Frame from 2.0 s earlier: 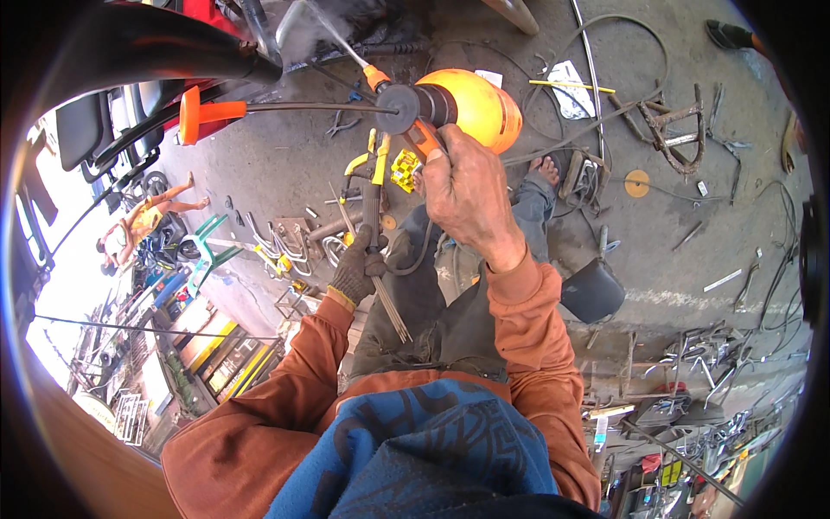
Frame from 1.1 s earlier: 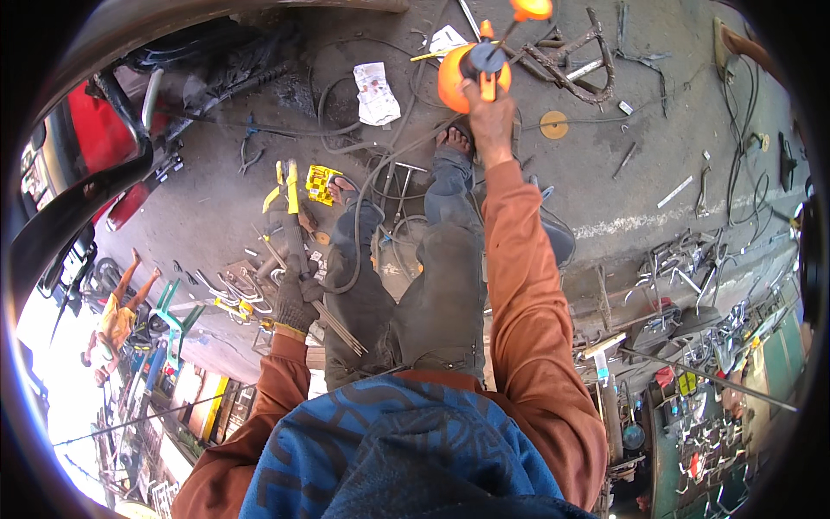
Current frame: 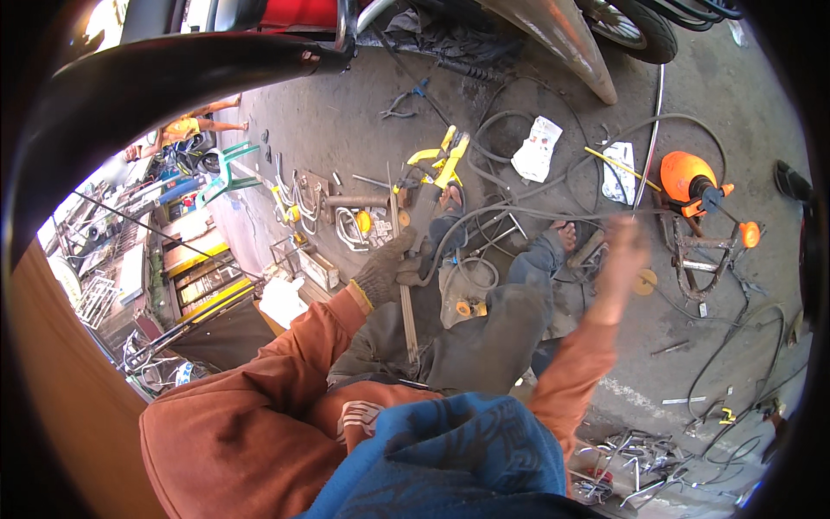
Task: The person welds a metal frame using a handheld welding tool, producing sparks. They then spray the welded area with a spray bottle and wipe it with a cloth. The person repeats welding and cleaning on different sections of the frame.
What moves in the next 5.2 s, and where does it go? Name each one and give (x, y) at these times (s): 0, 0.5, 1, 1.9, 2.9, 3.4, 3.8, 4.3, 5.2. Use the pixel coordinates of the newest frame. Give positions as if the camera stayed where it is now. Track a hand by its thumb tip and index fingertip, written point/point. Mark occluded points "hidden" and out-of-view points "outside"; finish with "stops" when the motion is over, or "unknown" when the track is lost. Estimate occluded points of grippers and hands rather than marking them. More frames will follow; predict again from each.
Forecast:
yellow welding electrode holder with cable: (434, 179) (472, 183) (444, 256) (332, 363) (218, 314) (269, 328) (282, 301) (371, 281) (382, 255)
bunch of welding rods: (402, 266) (406, 266) (320, 251) hidden hidden (356, 376) (363, 332) (384, 300) (392, 313)
left hand: (411, 228)/(423, 241) (424, 249)/(428, 257) (326, 242)/(337, 244) (353, 302)/(368, 304) (343, 332)/(354, 326) (345, 368)/(354, 366) (367, 340)/(371, 337) (382, 300)/(385, 300) (395, 316)/(398, 315)
right hand: (628, 218)/(614, 221) (442, 223)/(452, 212) (423, 279)/(439, 271) (401, 377)/(440, 371) (261, 329)/(278, 271) (307, 312)/(346, 285) (312, 292)/(328, 285) (395, 286)/(398, 277) (422, 250)/(427, 237)

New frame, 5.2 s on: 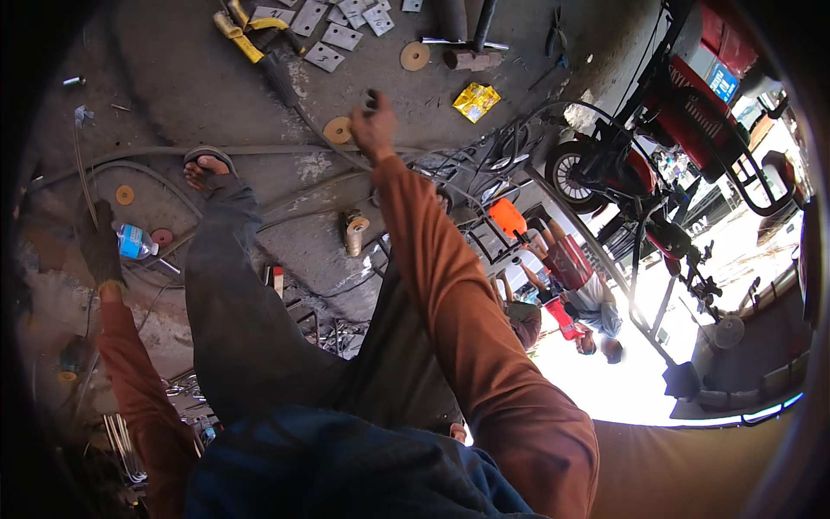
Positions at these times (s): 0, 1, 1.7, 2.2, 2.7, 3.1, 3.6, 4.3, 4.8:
bunch of welding rods: (88, 195) (409, 88) (456, 7) (450, 2) outside (447, 3) (450, 10) (436, 12) (450, 22)
small sledgehammer: (477, 45) (474, 35) (487, 106) (551, 89) (539, 49) (535, 47) (509, 41) (543, 50) (511, 43)
left hand: (103, 203)/(99, 197) (427, 113)/(408, 113) (463, 18)/(451, 9) (447, 14)/(432, 4) (444, 12)/outside (450, 6)/outside (439, 1)/outside (459, 20)/(438, 19) (471, 32)/(456, 28)
right hand: (351, 107)/(369, 92) (432, 5)/outside (479, 116)/(465, 109) (532, 102)/(523, 98) (524, 48)/(520, 54) (524, 38)/(518, 46) (494, 49)/(496, 55) (525, 60)/(520, 67) (502, 58)/(498, 64)

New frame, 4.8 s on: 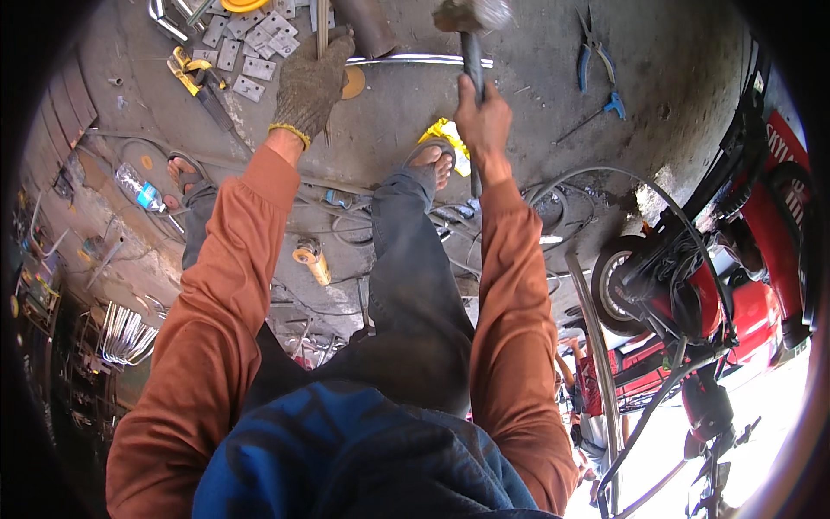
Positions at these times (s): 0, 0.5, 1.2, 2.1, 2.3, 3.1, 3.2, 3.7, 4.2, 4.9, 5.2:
yellow welding electrode holder with cable: (200, 84) (200, 84) (200, 84) (200, 84) (203, 84) (128, 393) (123, 412) outside outside (537, 518) outside
bunch of welding rods: (322, 36) (295, 27) hidden (107, 223) (92, 250) (98, 330) (111, 364) (120, 479) outside outside outside
small sledgehammer: (472, 54) (551, 18) (532, 106) (526, 117) stops
left hand: (351, 43)/(352, 41) (327, 47)/(329, 45) (435, 10)/outside (126, 239)/(123, 220) (106, 263)/(110, 248) (105, 331)/(112, 341) (119, 344)/(126, 356) (123, 489)/(147, 504) outside outside outside
right hand: (459, 78)/(471, 91) (513, 21)/(524, 34) (520, 129)/(534, 130) (238, 129)/(260, 112) (230, 118)/(250, 96) (146, 369)/(147, 342) (132, 383)/(134, 360) (163, 494)/(167, 463) outside (538, 493)/(536, 487) (550, 513)/(554, 508)

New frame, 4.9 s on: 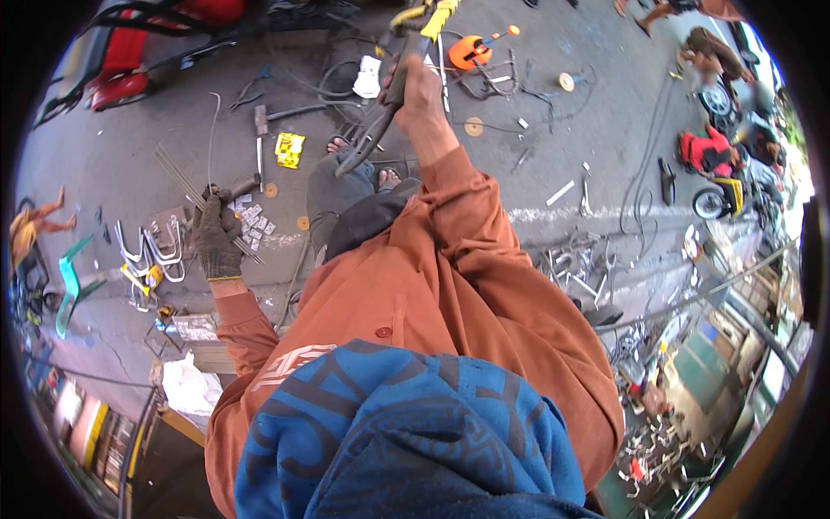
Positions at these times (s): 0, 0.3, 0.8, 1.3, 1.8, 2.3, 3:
yellow welding electrode holder with cable: (418, 39) outside (535, 54) (473, 38) (394, 52) (361, 47) (349, 27)
bunch of welding rods: (201, 201) (186, 162) (209, 117) (265, 89) (256, 89) outside outside
left hand: (213, 195)/(218, 191) (198, 155)/(203, 155) (230, 113)/(234, 116) (295, 103)/(289, 105) (272, 86)/(270, 93) (252, 31)/(243, 28) outside
right hand: (404, 52)/(397, 60) outside (514, 47)/(509, 49) (440, 60)/(439, 64) (404, 73)/(402, 74) (370, 56)/(371, 63) (366, 36)/(370, 28)

